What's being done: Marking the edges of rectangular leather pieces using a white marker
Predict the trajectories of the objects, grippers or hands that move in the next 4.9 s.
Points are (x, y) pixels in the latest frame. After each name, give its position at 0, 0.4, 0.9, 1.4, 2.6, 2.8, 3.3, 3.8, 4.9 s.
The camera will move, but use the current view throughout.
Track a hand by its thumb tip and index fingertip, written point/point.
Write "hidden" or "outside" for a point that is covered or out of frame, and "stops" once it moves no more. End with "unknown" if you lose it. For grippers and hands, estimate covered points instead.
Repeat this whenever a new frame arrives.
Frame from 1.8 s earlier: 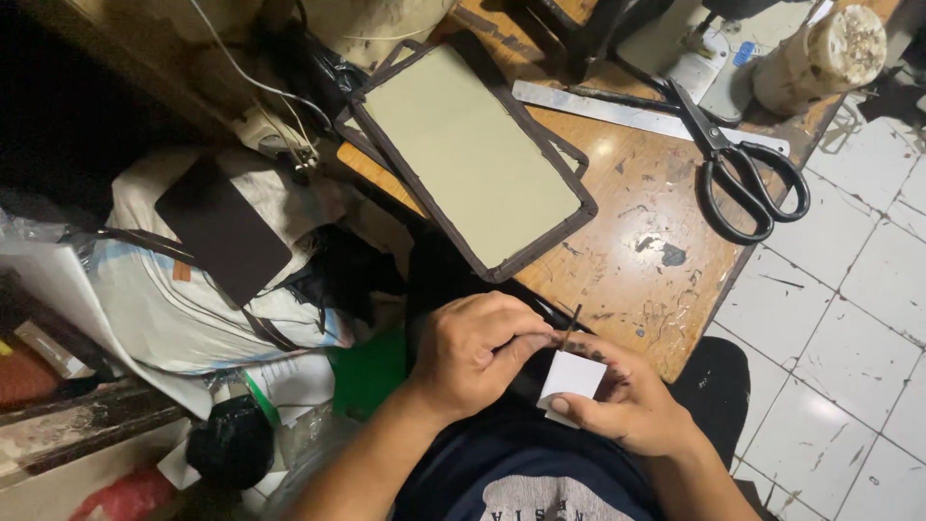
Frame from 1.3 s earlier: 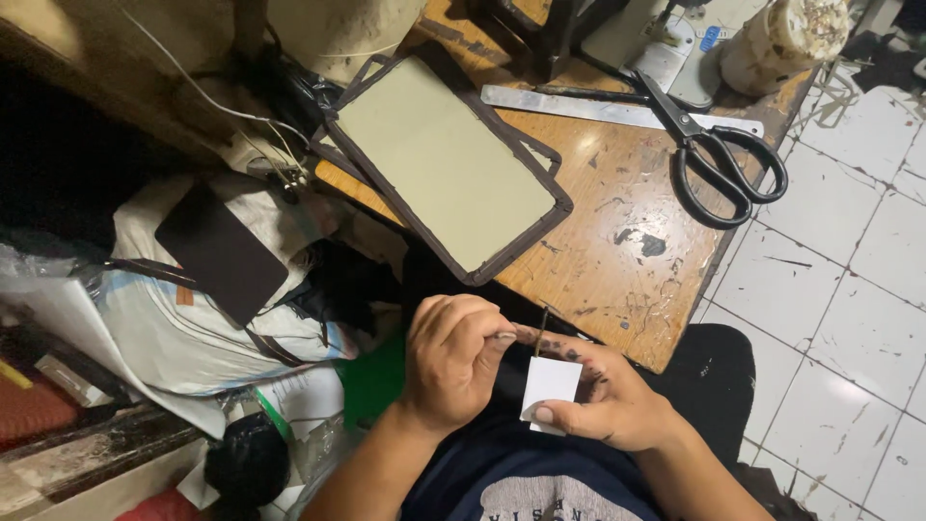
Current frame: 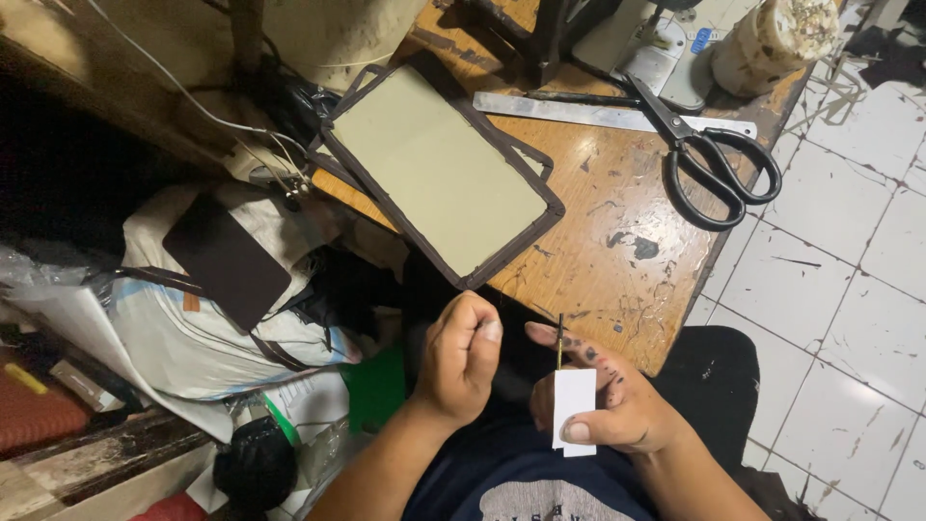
white card with thin marking stick: (574, 405) (561, 421) (561, 436) (551, 433) (641, 319) (634, 311) (644, 307) (653, 312) (668, 319)
brown leather panel with beige backing: (227, 260) (227, 260) (227, 260) (227, 260) (227, 260) (216, 249) (222, 253) (231, 259) (379, 254)
left hand: (488, 326)/(493, 335) (517, 349)/(523, 333) (511, 366)/(523, 352) (503, 353)/(508, 358) (310, 317)/(269, 305) (296, 296)/(224, 304) (270, 313)/(249, 303) (263, 318)/(244, 294) (371, 383)/(349, 322)
right hand: (569, 432)/(533, 329) (553, 449)/(519, 355) (560, 466)/(518, 368) (546, 467)/(505, 361) (633, 337)/(632, 270) (623, 329)/(623, 264) (632, 325)/(633, 265) (640, 327)/(639, 296) (647, 327)/(644, 324)

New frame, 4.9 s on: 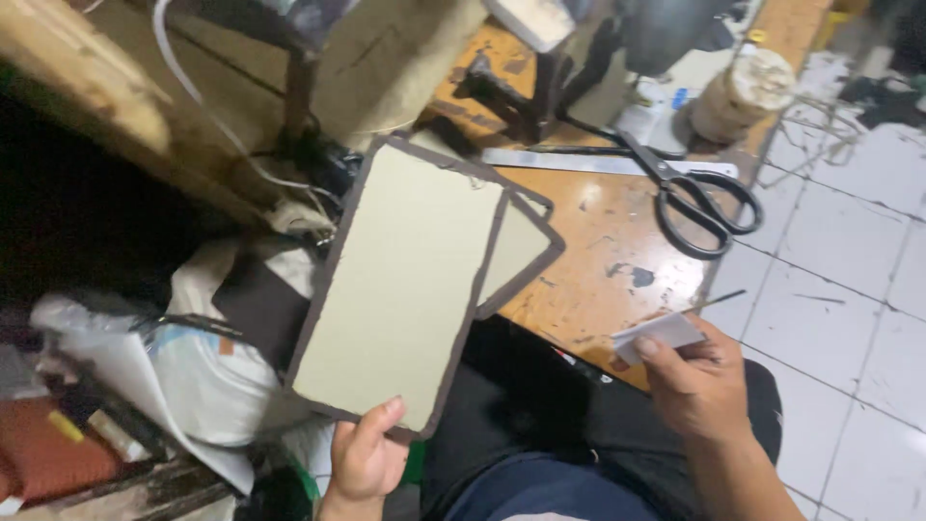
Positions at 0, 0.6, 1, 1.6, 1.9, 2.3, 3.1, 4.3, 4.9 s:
white card with thin marking stick: (660, 336) (696, 327) (682, 334) (653, 369) (669, 355) (660, 354) (629, 383) (606, 415) (668, 365)
brown leather panel with beige backing: (399, 285) (563, 275) (562, 276) (563, 272) (567, 269) (564, 264) (557, 249) (546, 229) (548, 256)
left hand: (391, 404)/(372, 350) (500, 380)/(499, 346) (502, 385)/(491, 335) (509, 380)/(498, 329) (513, 379)/(509, 332) (517, 374)/(510, 322) (526, 360)/(515, 308) (535, 346)/(517, 306) (492, 374)/(493, 325)
right hand: (640, 343)/(639, 343) (667, 330)/(666, 331) (651, 331)/(659, 330) (632, 370)/(634, 355) (638, 348)/(642, 344) (625, 345)/(634, 346) (595, 369)/(600, 366) (577, 410)/(577, 390) (627, 369)/(631, 366)

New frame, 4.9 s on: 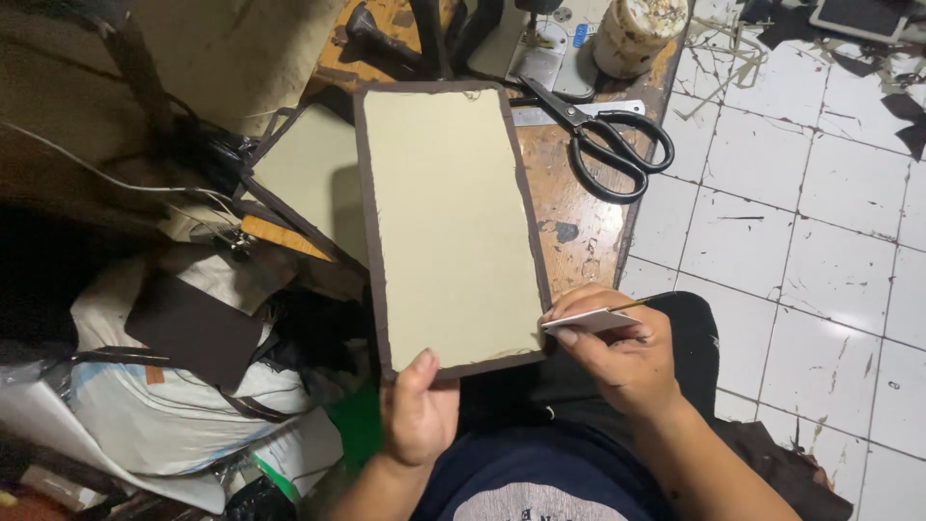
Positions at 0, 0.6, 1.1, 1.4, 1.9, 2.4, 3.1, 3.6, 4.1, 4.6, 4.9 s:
white card with thin marking stick: (593, 320) (634, 311) (607, 322) (614, 325) (591, 331) (558, 378) (547, 389) (591, 319) (595, 340) (589, 344) (586, 346)
brown leather panel with beige backing: (450, 229) (398, 268) (382, 266) (384, 265) (370, 256) (364, 248) (354, 240) (377, 270) (364, 294) (356, 296) (349, 300)
left hand: (424, 359)/(419, 306) (433, 366)/(422, 317) (437, 368)/(420, 316) (438, 365)/(426, 318) (447, 361)/(426, 309) (453, 349)/(422, 294) (456, 331)/(425, 288) (448, 357)/(420, 395) (436, 349)/(465, 357) (434, 349)/(462, 360) (436, 350)/(454, 361)
right hand: (555, 330)/(558, 327) (594, 310)/(597, 312) (569, 316)/(576, 312) (574, 319)/(583, 315) (555, 326)/(560, 319) (526, 378)/(527, 358) (515, 389)/(516, 368) (556, 329)/(558, 328) (558, 338)/(567, 331) (553, 335)/(562, 331) (551, 338)/(557, 332)

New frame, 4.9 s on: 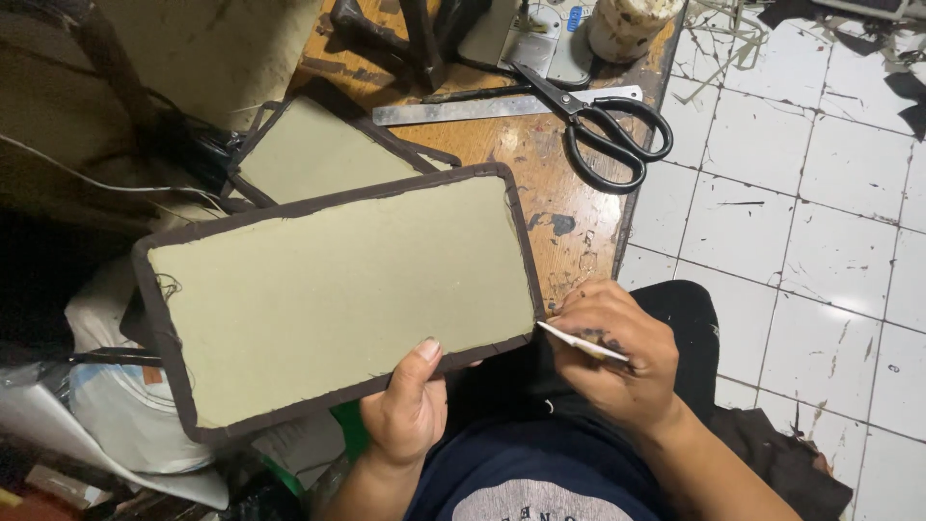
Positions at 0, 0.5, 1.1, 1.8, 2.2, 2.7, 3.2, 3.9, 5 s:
white card with thin marking stick: (584, 343) (585, 342) (582, 341) (588, 332) (634, 251) (654, 255) (625, 263) (587, 295) (570, 318)
brown leather panel with beige backing: (342, 300) (345, 309) (340, 343) (360, 338) (447, 280) (447, 287) (448, 294) (442, 287) (448, 266)
left hand: (432, 348)/(450, 359) (440, 349)/(422, 312) (462, 356)/(442, 325) (480, 354)/(460, 323) (451, 480)/(443, 371) (402, 400)/(383, 340) (402, 407)/(372, 345) (401, 402)/(384, 344) (414, 385)/(386, 323)
right hand: (548, 335)/(554, 329) (545, 330)/(557, 326) (540, 327)/(551, 325) (546, 329)/(551, 325) (601, 257)/(613, 263) (613, 254)/(619, 239) (590, 264)/(596, 261) (555, 295)/(558, 287) (542, 316)/(537, 314)

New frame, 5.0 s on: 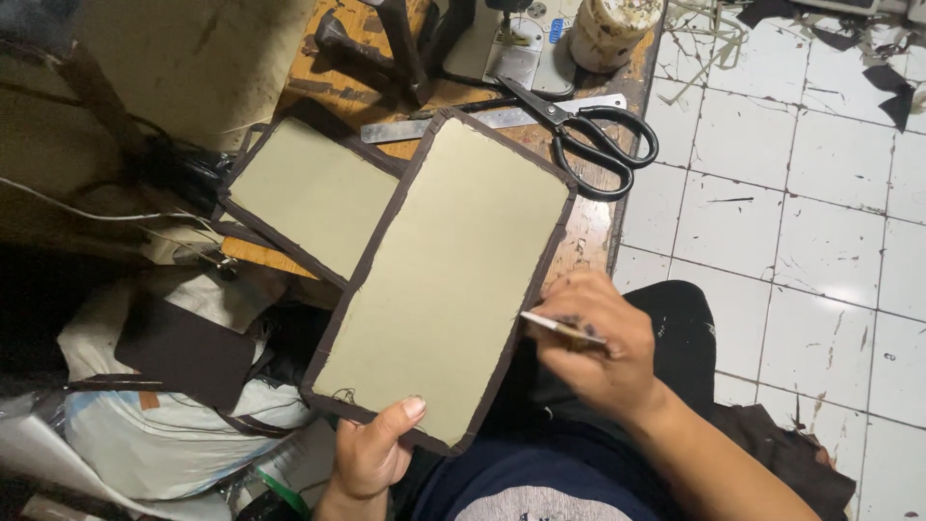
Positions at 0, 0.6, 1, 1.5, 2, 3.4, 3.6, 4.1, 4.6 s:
white card with thin marking stick: (564, 330) (549, 354) (544, 365) (525, 405) (526, 391) (610, 314) (613, 324) (590, 332) (588, 331)
brown leather panel with beige backing: (441, 281) (442, 256) (442, 245) (431, 232) (421, 225) (394, 275) (386, 273) (366, 266) (359, 264)
left hand: (413, 403)/(382, 340) (428, 385)/(396, 325) (433, 373)/(397, 312) (435, 357)/(396, 300) (435, 350)/(393, 301) (423, 380)/(419, 327) (420, 376)/(405, 322) (418, 381)/(395, 318) (421, 376)/(394, 313)
right hand: (537, 329)/(532, 327) (521, 351)/(522, 343) (516, 367)/(518, 355) (501, 414)/(494, 388) (496, 390)/(496, 379) (569, 325)/(572, 317) (577, 331)/(576, 323) (556, 333)/(562, 327) (548, 325)/(560, 322)

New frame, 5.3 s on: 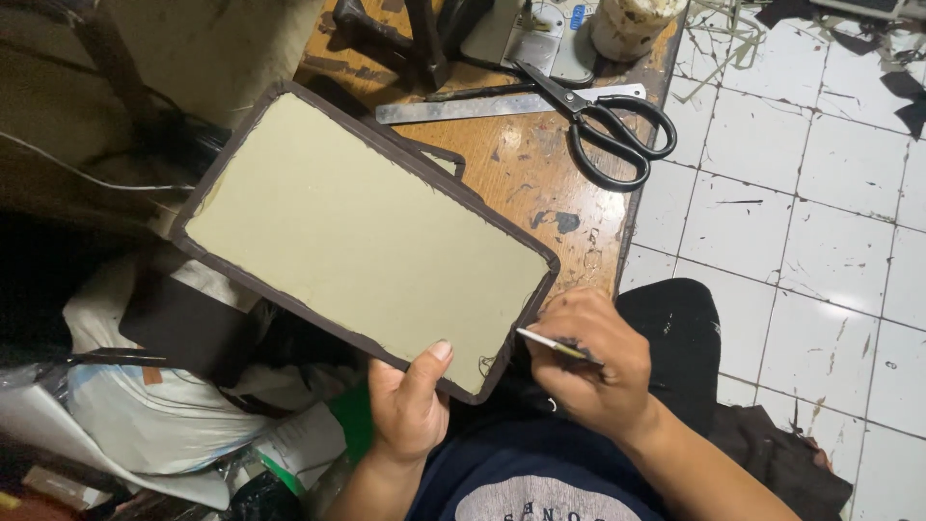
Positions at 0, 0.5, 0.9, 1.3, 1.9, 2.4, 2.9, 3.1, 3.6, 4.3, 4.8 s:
white card with thin marking stick: (558, 346) (554, 354) (546, 373) (556, 371) (620, 305) (601, 316) (587, 325) (595, 321) (597, 316) (636, 278) (603, 296)
brown leather panel with beige backing: (363, 240) (360, 232) (356, 222) (352, 222) (361, 291) (353, 302) (358, 322) (359, 325) (372, 324) (415, 292) (415, 290)
left hand: (441, 350)/(410, 292) (452, 335)/(417, 284) (460, 323)/(429, 279) (462, 318)/(436, 279) (431, 344)/(473, 348) (439, 345)/(481, 346) (464, 353)/(480, 330) (474, 355)/(505, 344) (473, 352)/(469, 330) (449, 385)/(451, 331) (459, 387)/(444, 349)
right hand: (531, 343)/(530, 338) (524, 344)/(524, 344) (517, 370)/(518, 355) (521, 364)/(527, 355) (578, 306)/(579, 303) (562, 313)/(568, 304) (543, 317)/(552, 312) (554, 313)/(561, 309) (556, 315)/(559, 312) (599, 278)/(606, 266) (563, 296)/(570, 289)

